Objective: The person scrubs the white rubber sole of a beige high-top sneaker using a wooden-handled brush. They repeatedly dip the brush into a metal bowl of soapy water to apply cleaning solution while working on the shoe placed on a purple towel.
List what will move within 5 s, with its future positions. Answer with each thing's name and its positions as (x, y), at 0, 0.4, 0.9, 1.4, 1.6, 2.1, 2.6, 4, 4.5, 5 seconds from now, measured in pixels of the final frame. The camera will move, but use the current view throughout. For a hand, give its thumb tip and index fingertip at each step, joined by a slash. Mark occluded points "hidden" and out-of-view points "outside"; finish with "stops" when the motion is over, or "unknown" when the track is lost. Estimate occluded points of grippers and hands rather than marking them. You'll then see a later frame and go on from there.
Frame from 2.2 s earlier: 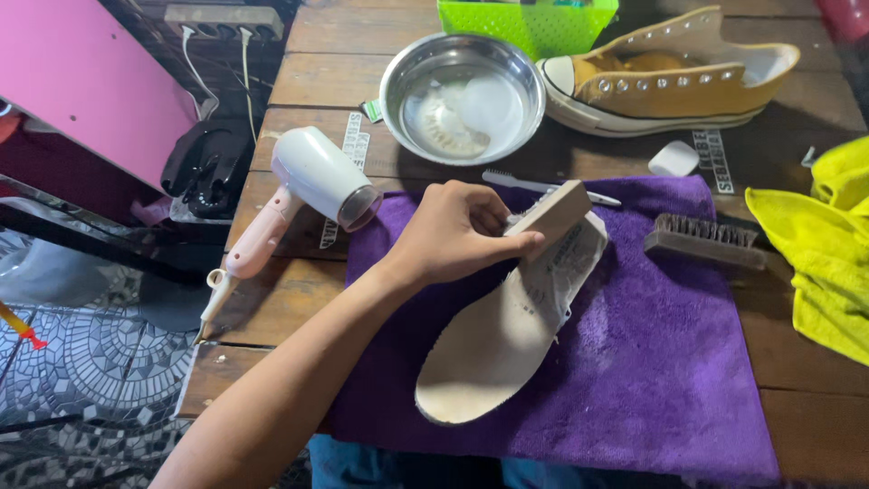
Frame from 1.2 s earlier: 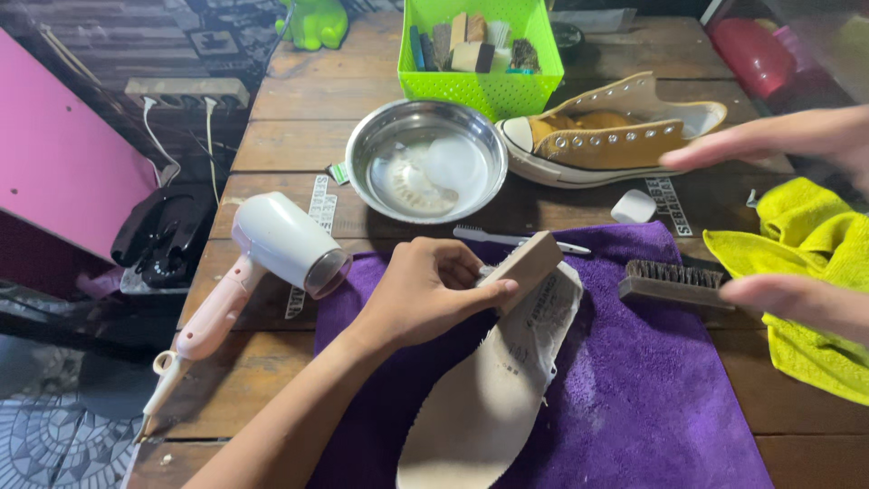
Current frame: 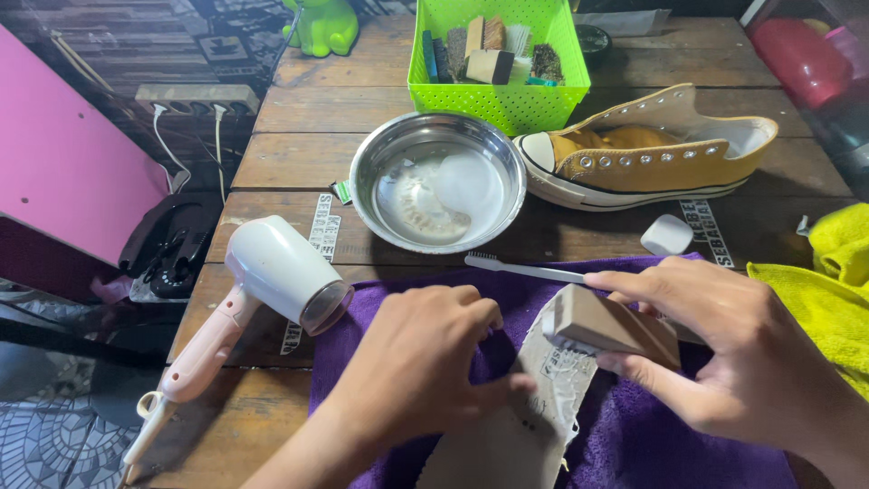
light wooden scrub brush: (608, 329) (626, 310) (569, 357) (556, 353) (580, 345) (538, 402) (546, 387) (431, 189) (433, 195) (461, 172)
beige shoe insole: (523, 414) (545, 397) (522, 387) (506, 379) (513, 371) (509, 368) (503, 382) stops
left hand: (534, 390)/(470, 348) (510, 381)/(516, 318) (493, 400)/(516, 361) (462, 372)/(490, 369) (468, 374)/(488, 369) (465, 372)/(489, 368) (469, 374)/(489, 372) (460, 378)/(486, 370) stops
right hand: (605, 362)/(591, 288) (617, 336)/(612, 272) (548, 380)/(547, 317) (547, 384)/(539, 321) (570, 365)/(567, 303) (545, 412)/(521, 377) (535, 414)/(520, 349) (428, 203)/(433, 170) (434, 213)/(437, 175) (467, 198)/(471, 158)

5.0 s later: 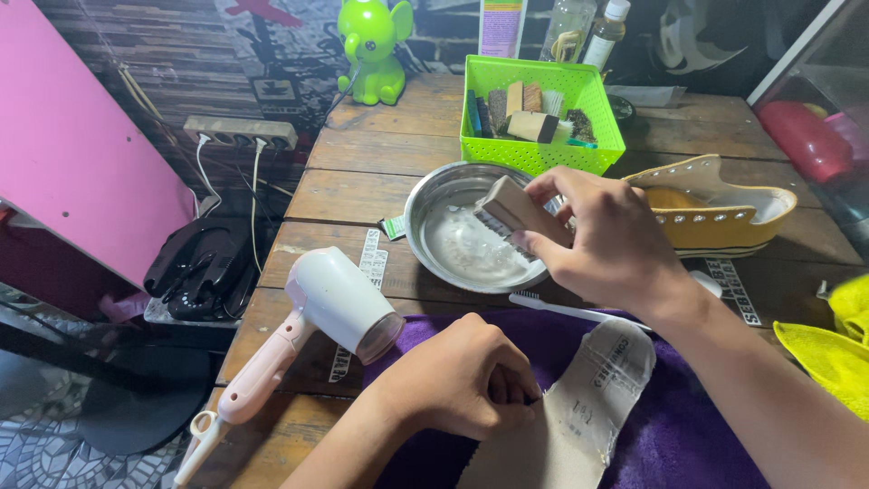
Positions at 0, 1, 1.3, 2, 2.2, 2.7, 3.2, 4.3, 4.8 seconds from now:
light wooden scrub brush: (519, 217) (567, 251) (593, 277) (617, 405) (620, 408) (624, 407) (633, 380) (622, 371) (609, 403)
right hand: (524, 241)/(529, 205) (566, 274)/(577, 245) (590, 301)/(603, 271) (666, 406)/(604, 411) (646, 465)/(606, 398) (676, 465)/(609, 411) (649, 444)/(619, 380) (610, 408)/(614, 368) (599, 469)/(597, 399)

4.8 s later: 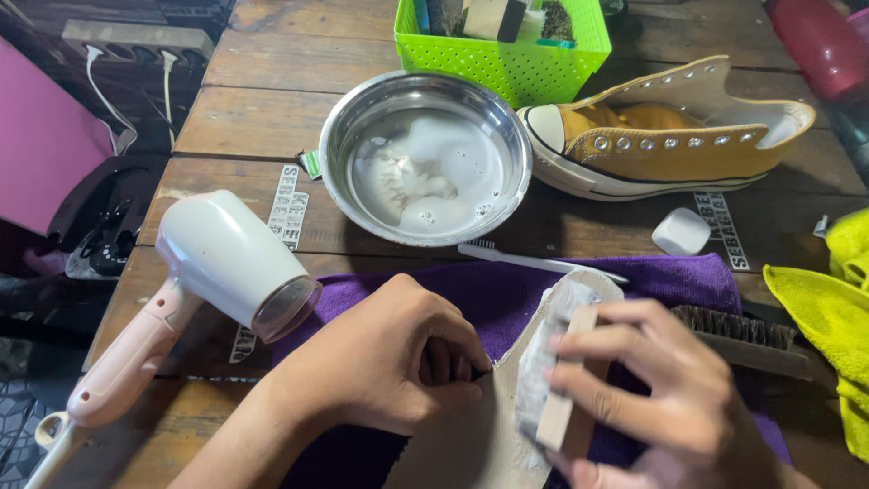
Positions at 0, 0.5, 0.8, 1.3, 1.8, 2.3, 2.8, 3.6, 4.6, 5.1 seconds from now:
light wooden scrub brush: (568, 383) (560, 386) (545, 395) (571, 353) (583, 344) (607, 386) (587, 412) (626, 363) (617, 381) (606, 389)
beige shoe insole: (508, 394) (508, 394) (506, 395) (515, 384) (510, 401) (507, 419) (496, 419) (524, 405) (522, 401) (526, 394)
left hand: (465, 392)/(485, 389) (464, 392)/(487, 386) (460, 396)/(486, 390) (478, 393)/(483, 394) (467, 396)/(484, 392) (471, 389)/(488, 383) (468, 396)/(480, 386) (469, 397)/(488, 391) (481, 406)/(486, 392) (490, 406)/(489, 392)
right hand: (551, 461)/(554, 379) (542, 457)/(544, 381) (542, 415)/(537, 397) (543, 410)/(546, 342) (553, 389)/(564, 330) (566, 431)/(586, 373) (584, 487)/(573, 413) (591, 433)/(602, 366) (589, 435)/(593, 366) (575, 449)/(589, 375)

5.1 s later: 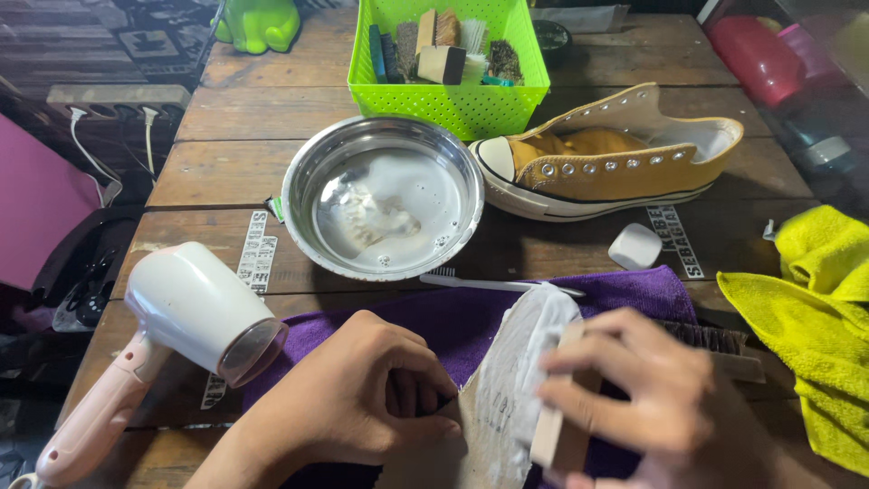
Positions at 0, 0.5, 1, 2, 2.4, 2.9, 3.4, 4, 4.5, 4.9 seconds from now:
light wooden scrub brush: (562, 403) (540, 395) (544, 365) (522, 358) (524, 358) (520, 376) (524, 386) (543, 380) (544, 366) (547, 409)
beige shoe insole: (489, 414) (490, 412) (481, 411) (477, 428) (475, 431) (473, 431) (476, 426) (483, 416) (480, 427) (480, 423)
left hand: (454, 430)/(453, 416) (449, 431)/(456, 420) (446, 427)/(451, 416) (439, 427)/(449, 419) stops
right hand: (538, 466)/(544, 391) (587, 472)/(521, 386) (530, 410)/(526, 353) (500, 402)/(505, 338) (504, 412)/(505, 351) (507, 432)/(503, 373) (507, 454)/(512, 390) (548, 448)/(532, 390) (554, 435)/(544, 320) (551, 477)/(513, 378)

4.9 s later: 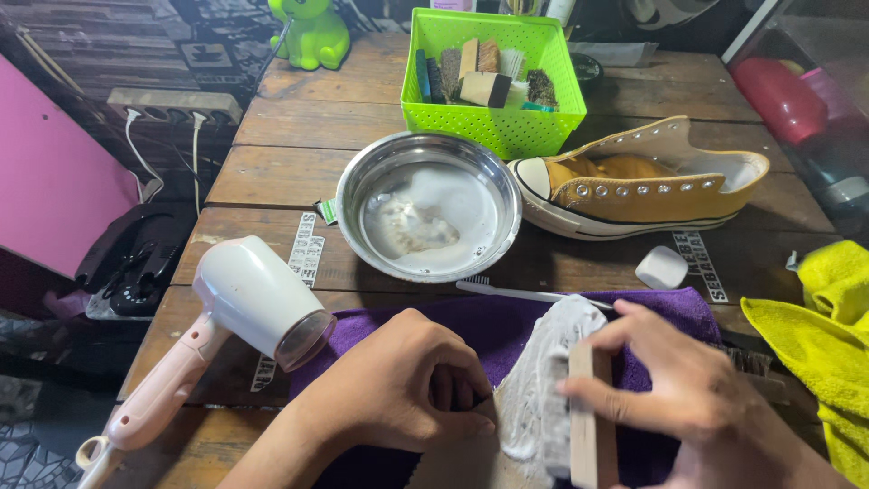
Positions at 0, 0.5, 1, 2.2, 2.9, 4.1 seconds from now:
light wooden scrub brush: (581, 412) (604, 366) (607, 391) (583, 392) (567, 402) (438, 203)
beige shoe insole: (516, 421) (517, 420) (522, 420) (518, 407) (512, 408) (541, 407)
left hand: (476, 422)/(482, 415) (481, 425)/(485, 415) (482, 425)/(488, 418) (488, 441)/(474, 410) (489, 437)/(474, 407) (488, 425)/(489, 415)
right hand: (582, 477)/(550, 380) (612, 424)/(589, 340) (619, 450)/(583, 366) (599, 393)/(561, 376) (574, 398)/(548, 392) (462, 258)/(406, 205)

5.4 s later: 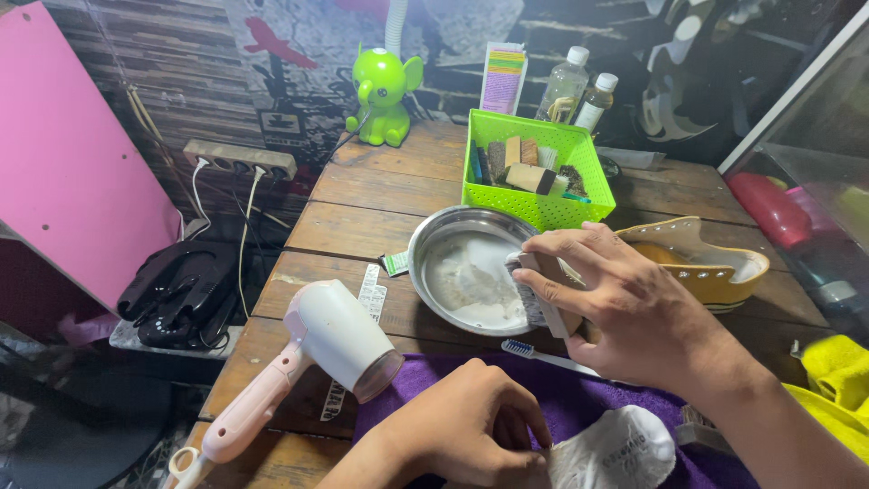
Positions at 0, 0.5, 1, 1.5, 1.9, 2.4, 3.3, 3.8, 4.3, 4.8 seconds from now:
light wooden scrub brush: (546, 292) (572, 331) (631, 410) (630, 467) outside (594, 456) outside outside outside outside
beige shoe insole: (587, 462) (580, 469) (571, 480) (576, 478) (572, 458) (565, 462) (569, 466) (576, 470) stops
right hand: (569, 310)/(517, 279) (603, 375)/(534, 317) (671, 467)/(596, 366) outside/(640, 400) (600, 479)/(590, 462) outside/(581, 430) outside/(588, 468) outside/(615, 467) outside/(599, 478) outside/(606, 479)

